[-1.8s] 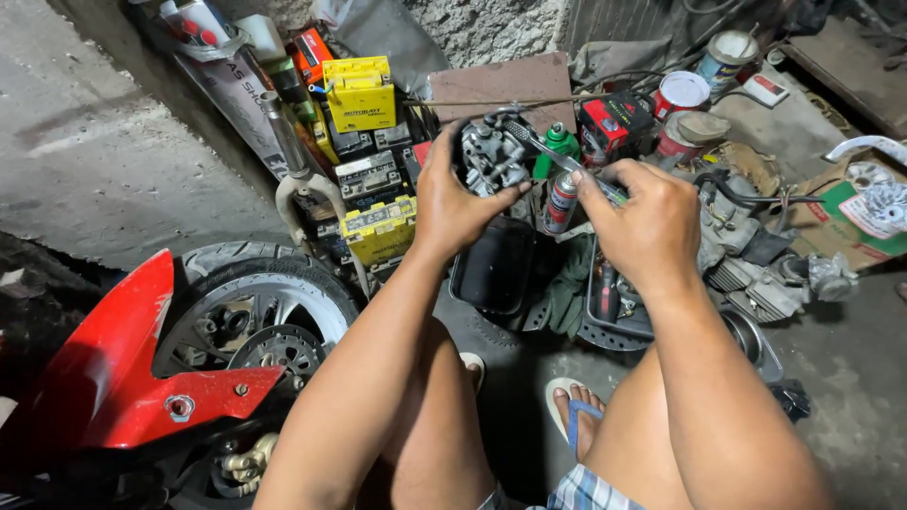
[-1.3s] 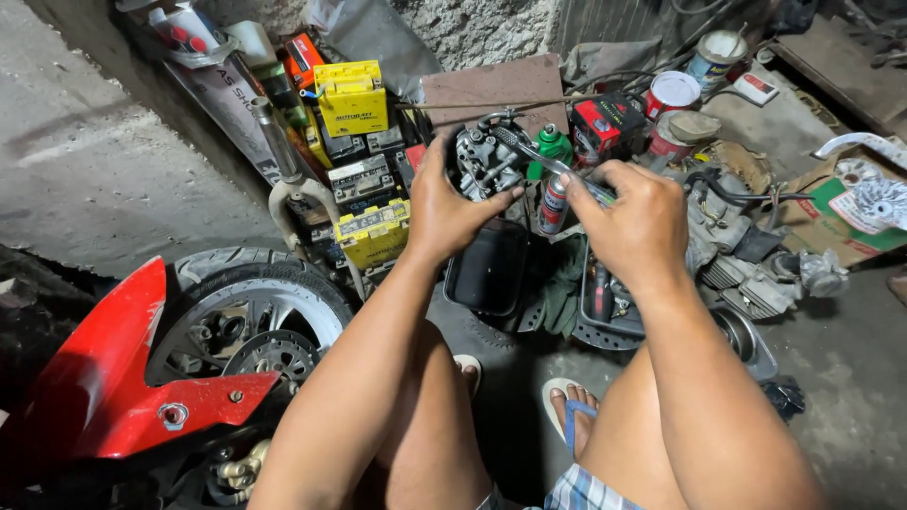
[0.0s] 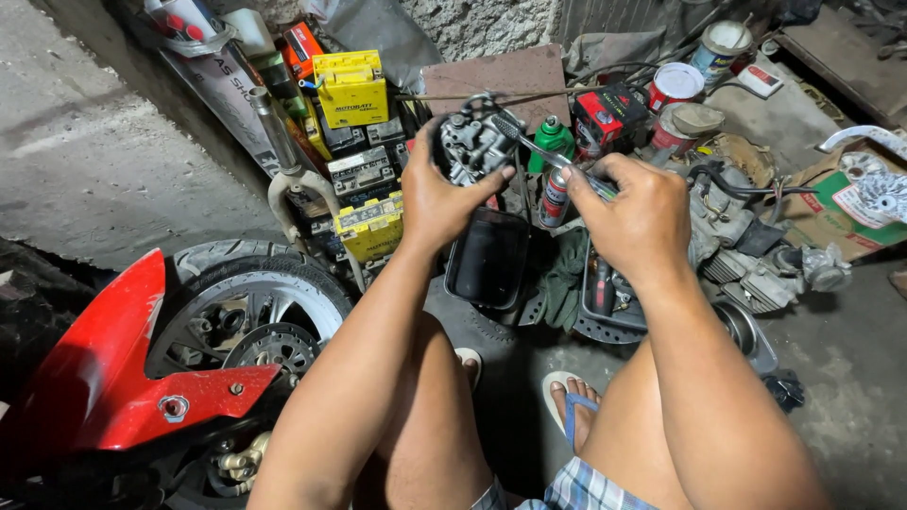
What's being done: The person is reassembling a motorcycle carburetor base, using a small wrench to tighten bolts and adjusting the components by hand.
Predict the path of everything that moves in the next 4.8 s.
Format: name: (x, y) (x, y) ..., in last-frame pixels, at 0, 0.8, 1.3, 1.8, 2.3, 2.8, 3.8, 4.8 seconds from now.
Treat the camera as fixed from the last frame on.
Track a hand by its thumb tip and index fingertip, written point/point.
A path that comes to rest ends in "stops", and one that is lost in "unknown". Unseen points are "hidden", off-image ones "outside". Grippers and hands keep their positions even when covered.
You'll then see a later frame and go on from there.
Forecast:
silver metal carburetor: (476, 143) (470, 140) (472, 145) (479, 145) (491, 152) (491, 153) (497, 153) (503, 159)
left hand: (509, 176)/(446, 120) (502, 170)/(438, 122) (509, 173)/(444, 121) (511, 175)/(452, 122) (521, 184)/(469, 132) (521, 184)/(468, 131) (520, 187)/(474, 138) (530, 195)/(483, 136)

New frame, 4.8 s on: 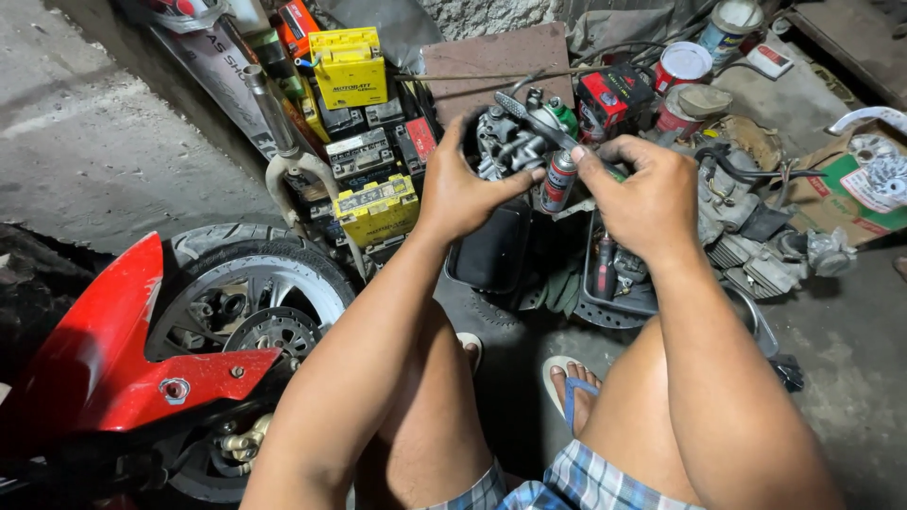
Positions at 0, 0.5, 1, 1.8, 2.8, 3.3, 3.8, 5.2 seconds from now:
silver metal carburetor: (509, 139) (500, 134) (491, 129) (476, 120) (489, 127) (489, 128) (484, 126) (463, 116)
small green-handled toothbrush: (565, 142) (565, 142) (559, 146) (565, 140) (558, 149) (556, 154) (549, 161) (562, 148)
left hand: (537, 177)/(488, 115) (524, 168)/(477, 115) (519, 161)/(468, 107) (502, 143)/(449, 109) (519, 159)/(461, 106) (517, 161)/(458, 108) (517, 158)/(455, 103) (489, 130)/(438, 117)
right hand: (586, 152)/(591, 165) (581, 156)/(588, 167) (578, 158)/(584, 183) (582, 156)/(588, 174) (574, 165)/(586, 167) (572, 172)/(584, 173) (570, 175)/(580, 178) (583, 169)/(589, 170)

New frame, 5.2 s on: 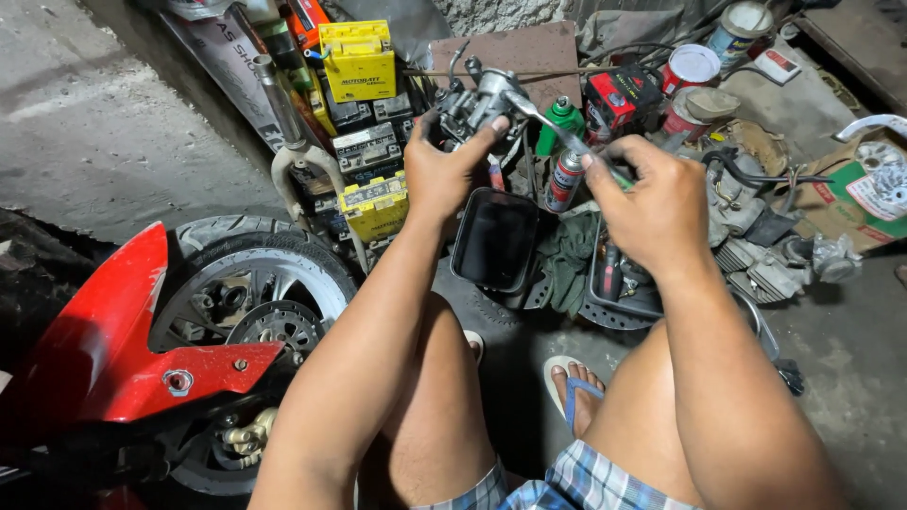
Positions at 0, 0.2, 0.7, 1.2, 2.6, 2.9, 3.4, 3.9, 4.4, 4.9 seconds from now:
small green-handled toothbrush: (575, 146) (588, 145) (582, 142) (567, 146) (574, 144) (594, 135) (590, 145) (578, 144) (588, 143) (590, 142)
left hand: (501, 127)/(449, 112) (494, 122)/(448, 114) (515, 135)/(453, 108) (506, 120)/(467, 114) (462, 95)/(487, 119) (458, 93)/(481, 118) (450, 91)/(470, 104) (459, 90)/(483, 111) (465, 96)/(489, 116) (444, 82)/(490, 117)
right hand: (596, 167)/(602, 169) (607, 165)/(618, 167) (595, 161)/(607, 162) (584, 165)/(584, 165) (594, 165)/(599, 164) (616, 151)/(619, 157) (608, 160)/(613, 167) (596, 161)/(600, 167) (608, 160)/(610, 180) (606, 159)/(609, 172)

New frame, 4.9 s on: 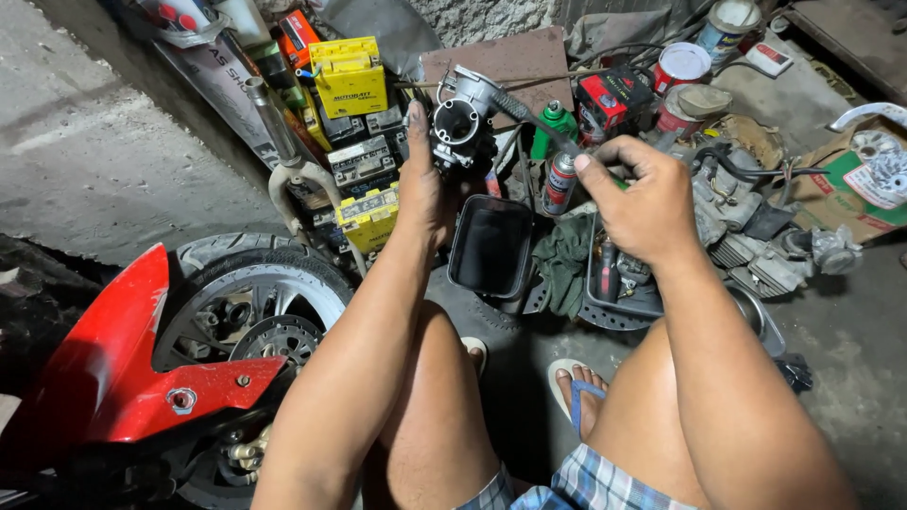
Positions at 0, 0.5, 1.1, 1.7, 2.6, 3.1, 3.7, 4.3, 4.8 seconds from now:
small green-handled toothbrush: (568, 147) (550, 158) (550, 172) (546, 167) (543, 180) (542, 170) (541, 175) (544, 170) (568, 159)
left hand: (420, 96)/(470, 127) (446, 111)/(452, 135) (488, 130)/(420, 108) (492, 138)/(422, 105) (495, 132)/(424, 106) (499, 138)/(432, 108) (494, 120)/(432, 101) (508, 140)/(432, 100) (503, 132)/(431, 102)
right hand: (586, 163)/(589, 176) (570, 176)/(578, 173) (560, 190)/(579, 186) (573, 180)/(581, 187) (550, 209)/(564, 197) (563, 186)/(569, 181) (559, 188)/(559, 190) (563, 189)/(568, 190) (586, 170)/(580, 199)

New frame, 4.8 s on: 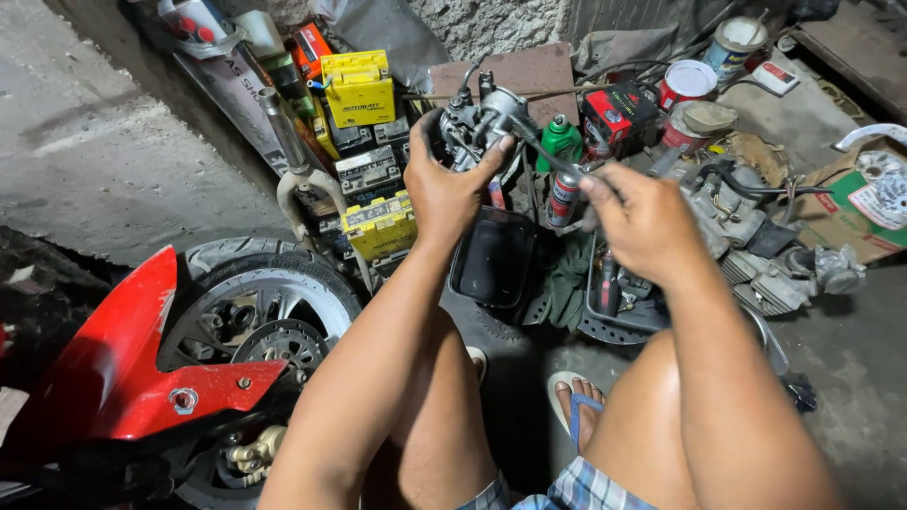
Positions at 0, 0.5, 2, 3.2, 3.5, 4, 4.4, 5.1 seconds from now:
silver metal carburetor: (476, 127) (472, 125) (488, 134) (498, 141) (490, 136) (503, 141) stops
left hand: (509, 145)/(441, 114) (501, 140)/(436, 117) (528, 159)/(451, 110) (530, 173)/(462, 114) (523, 166)/(455, 112) (529, 172)/(466, 116) (528, 167)/(463, 116) (532, 172)/(472, 120)
right hand: (589, 182)/(583, 210) (570, 187)/(576, 211) (580, 186)/(573, 224) (583, 178)/(583, 215) (584, 183)/(580, 217) (601, 169)/(602, 199) (588, 173)/(589, 197) (590, 172)/(595, 187)

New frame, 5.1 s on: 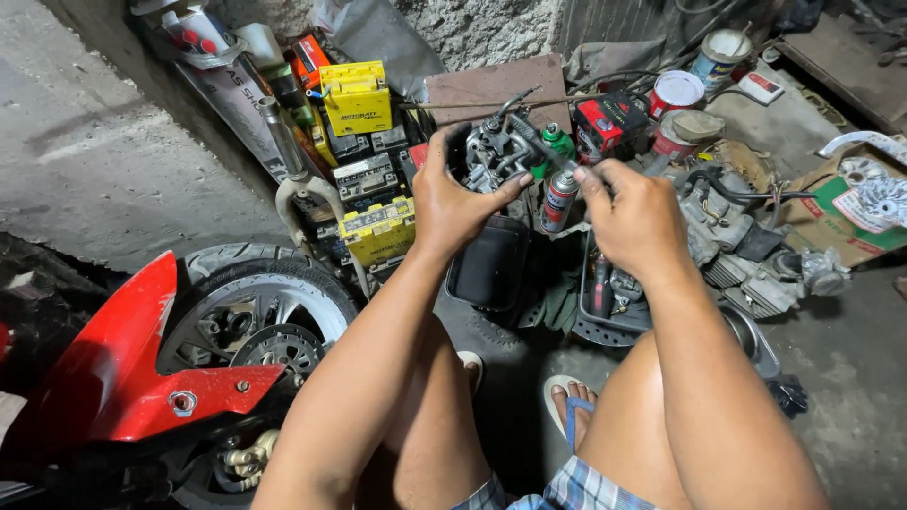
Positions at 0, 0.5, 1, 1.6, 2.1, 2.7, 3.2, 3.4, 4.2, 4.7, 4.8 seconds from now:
silver metal carburetor: (496, 150) (492, 145) (463, 139) (472, 144) (489, 151) (470, 142) (469, 155) (471, 158) (465, 150) stops
small green-handled toothbrush: (570, 166) (557, 173) (557, 176) (570, 163) (559, 172) (572, 207) (535, 262) (534, 263) (544, 232) stops
left hand: (529, 178)/(470, 127) (515, 169)/(457, 128) (478, 144)/(429, 135) (444, 130)/(443, 150) (472, 133)/(466, 152) (427, 122)/(457, 145) (433, 127)/(462, 140) (433, 124)/(461, 136) (430, 121)/(451, 137) (418, 124)/(464, 135) (417, 127)/(464, 138)
right hand: (586, 178)/(590, 194) (577, 189)/(583, 202) (579, 195)/(588, 218) (584, 186)/(587, 189) (571, 192)/(574, 187) (584, 225)/(591, 222) (549, 268)/(559, 261) (547, 265)/(558, 263) (559, 235)/(564, 237) (564, 245)/(572, 248) (562, 244)/(571, 252)

